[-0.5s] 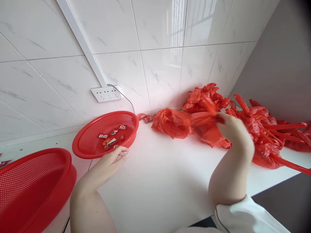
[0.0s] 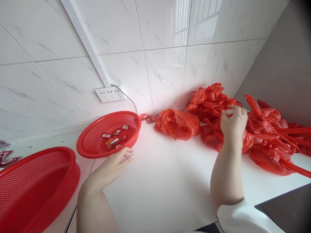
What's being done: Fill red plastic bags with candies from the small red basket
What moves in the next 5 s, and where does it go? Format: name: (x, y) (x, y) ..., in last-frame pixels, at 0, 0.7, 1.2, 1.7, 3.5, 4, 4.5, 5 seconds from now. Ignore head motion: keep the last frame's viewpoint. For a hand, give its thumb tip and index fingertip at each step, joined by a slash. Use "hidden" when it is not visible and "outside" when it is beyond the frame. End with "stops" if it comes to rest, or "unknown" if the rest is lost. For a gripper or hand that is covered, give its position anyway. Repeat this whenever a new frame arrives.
red plastic bag: hidden (171, 124) (154, 158) (161, 146) (154, 158) (145, 160) (145, 165) (147, 166)
left hand: (134, 156)/(134, 155) (134, 155)/(135, 156) (157, 159)/(153, 153) (154, 149)/(152, 152) (147, 160)/(152, 163) (142, 166)/(145, 167) (137, 177)/(144, 171) (140, 178)/(139, 158)
right hand: (223, 111)/(225, 107) (176, 121)/(174, 122) (166, 127)/(162, 130) (170, 124)/(168, 126) (154, 159)/(156, 163) (149, 151)/(146, 151) (152, 156)/(150, 158) (164, 169)/(148, 157)

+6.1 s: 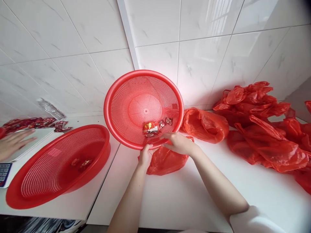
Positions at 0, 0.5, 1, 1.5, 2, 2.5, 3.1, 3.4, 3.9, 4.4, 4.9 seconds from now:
red perforated plastic basket: (144, 109) (163, 109) (159, 110) (147, 108) (146, 108) (147, 108) (147, 109) (144, 110) (144, 110) (144, 110) (138, 109)
gold, red and white snack packet: (151, 127) (161, 128) (163, 125) (166, 122) (172, 121) (172, 125) (170, 128) (169, 123) (170, 127) (171, 126) (173, 132)
left hand: (153, 144)/(155, 139) (161, 149)/(167, 145) (160, 148)/(162, 142) (154, 145)/(155, 136) (154, 145)/(156, 139) (155, 145)/(156, 138) (154, 145)/(157, 141) (153, 144)/(156, 139) (153, 144)/(155, 139) (152, 144)/(155, 140) (149, 143)/(151, 140)
right hand: (164, 144)/(159, 140) (166, 132)/(166, 123) (165, 130)/(168, 134) (174, 121)/(168, 131) (178, 117)/(171, 119) (176, 119)/(171, 123) (175, 121)/(175, 131) (176, 117)/(169, 121) (171, 123)/(172, 123) (174, 120)/(173, 124) (175, 124)/(177, 132)

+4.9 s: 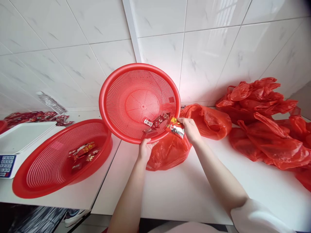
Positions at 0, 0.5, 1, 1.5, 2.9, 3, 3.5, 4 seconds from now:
red perforated plastic basket: (140, 104) (137, 103) (157, 104) (156, 102) (152, 104) (149, 105) (153, 103) (163, 105)
gold, red and white snack packet: (176, 127) (167, 152) stops
small white and red candy: (148, 122) (146, 122) (156, 123) (156, 121) (156, 127) (155, 126) (156, 126) hidden
small red patterned candy: (165, 116) (164, 115) (173, 122) (174, 120) (173, 122) (171, 121) (171, 122) (177, 127)
left hand: (151, 138)/(153, 135) (150, 138)/(151, 133) (157, 142)/(159, 137) (159, 142)/(159, 136) (157, 141)/(157, 136) (155, 140)/(157, 135) (158, 141)/(157, 134) (161, 144)/(161, 141)
right hand: (178, 119)/(180, 127) (171, 129)/(171, 130) (158, 141)/(155, 130) (161, 131)/(158, 127) (164, 135)/(161, 134) (164, 135)/(161, 136) (165, 133)/(163, 138) (164, 145)/(155, 138)

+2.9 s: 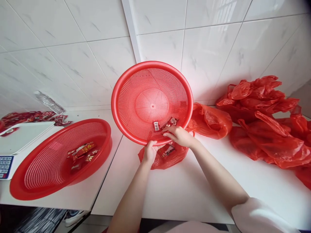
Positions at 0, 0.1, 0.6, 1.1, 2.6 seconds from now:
red perforated plastic basket: (152, 104) (149, 104) (153, 102) (162, 104) (149, 106)
small red patterned candy: (173, 121) (171, 120) (172, 121) (178, 126) (162, 140)
left hand: (157, 140)/(158, 136) (156, 139)/(157, 135) (158, 140)/(158, 134) (161, 143)/(162, 140) (153, 139)/(157, 137)
right hand: (165, 135)/(161, 134) (165, 135)/(162, 136) (165, 133)/(163, 138) (164, 145)/(155, 138) (166, 142)/(163, 141)

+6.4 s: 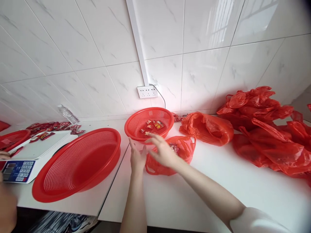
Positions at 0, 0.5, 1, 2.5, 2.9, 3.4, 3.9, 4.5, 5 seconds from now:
red plastic bag: (173, 155) (173, 156) (189, 150) (177, 141) (180, 142) (186, 143) (177, 148) (183, 143) (192, 141)
left hand: (145, 147)/(132, 142) (146, 160)/(146, 164) (136, 144)/(135, 140) (167, 124)/(175, 127) (176, 137)/(182, 133) (167, 127)/(174, 134) (171, 129)/(172, 139) (167, 131)/(166, 141) (175, 137)/(170, 145)
right hand: (148, 150)/(146, 143) (195, 139)/(189, 135) (212, 120)/(214, 114) (191, 150)/(192, 150) (182, 129)/(174, 121) (180, 139)/(178, 130) (183, 128)/(181, 130) (198, 119)/(202, 130) (214, 125)/(215, 130)

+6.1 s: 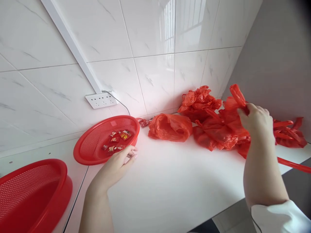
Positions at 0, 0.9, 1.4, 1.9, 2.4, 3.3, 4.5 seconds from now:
red plastic bag: (235, 115) (231, 124) stops
red plastic bag: hidden hidden hidden (162, 140) (152, 132) (130, 141) (161, 144)
bundle of empty red plastic bags: (171, 127) (171, 127) (172, 128) (172, 128) (164, 127) (160, 127) (157, 121)
left hand: (137, 155)/(138, 155) (136, 159)/(138, 158) (138, 160)/(140, 159) (139, 160)/(140, 159) (146, 164)/(149, 161) (114, 140)/(119, 145) (156, 159)/(150, 148)
right hand: (239, 110)/(239, 106) (164, 134)/(165, 132) (179, 133)/(182, 127) (175, 127)/(179, 124) (163, 126)/(168, 130) (165, 136)/(161, 132) (158, 126)/(153, 121)

